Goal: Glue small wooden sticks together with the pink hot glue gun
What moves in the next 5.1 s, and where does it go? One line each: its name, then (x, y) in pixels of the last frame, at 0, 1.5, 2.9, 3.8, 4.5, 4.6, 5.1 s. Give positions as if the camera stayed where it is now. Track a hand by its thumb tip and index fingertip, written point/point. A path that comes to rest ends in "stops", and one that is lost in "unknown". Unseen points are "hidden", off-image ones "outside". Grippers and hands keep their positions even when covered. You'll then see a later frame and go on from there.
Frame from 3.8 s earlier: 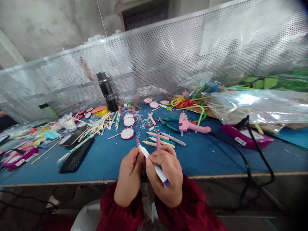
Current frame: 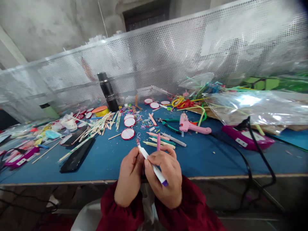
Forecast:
white marker with purple end: (153, 166) (155, 160) (156, 163) (153, 159) stops
small wooden stick with colored tip: (140, 149) (136, 147) (134, 140) (140, 144) stops
left hand: (144, 152)/(143, 163) (139, 150)/(144, 155) (140, 146)/(144, 153) (147, 150)/(147, 157) stops
right hand: (149, 159)/(149, 165) (143, 155)/(142, 157) (151, 155)/(148, 154) (150, 153)/(149, 160) stops

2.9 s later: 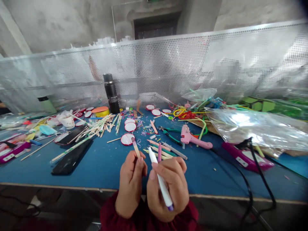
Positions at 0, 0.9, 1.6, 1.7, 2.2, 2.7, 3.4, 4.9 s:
white marker with purple end: (161, 178) (156, 173) stops
small wooden stick with colored tip: (136, 148) (142, 154) stops
left hand: (142, 155)/(145, 163) (150, 161)/(149, 168) stops
right hand: (156, 168)/(153, 167) (154, 165)/(153, 173) (155, 165)/(154, 173) (155, 165)/(154, 174) (156, 165)/(154, 174) (155, 165)/(153, 172) (156, 167)/(154, 175) (155, 166)/(153, 172)

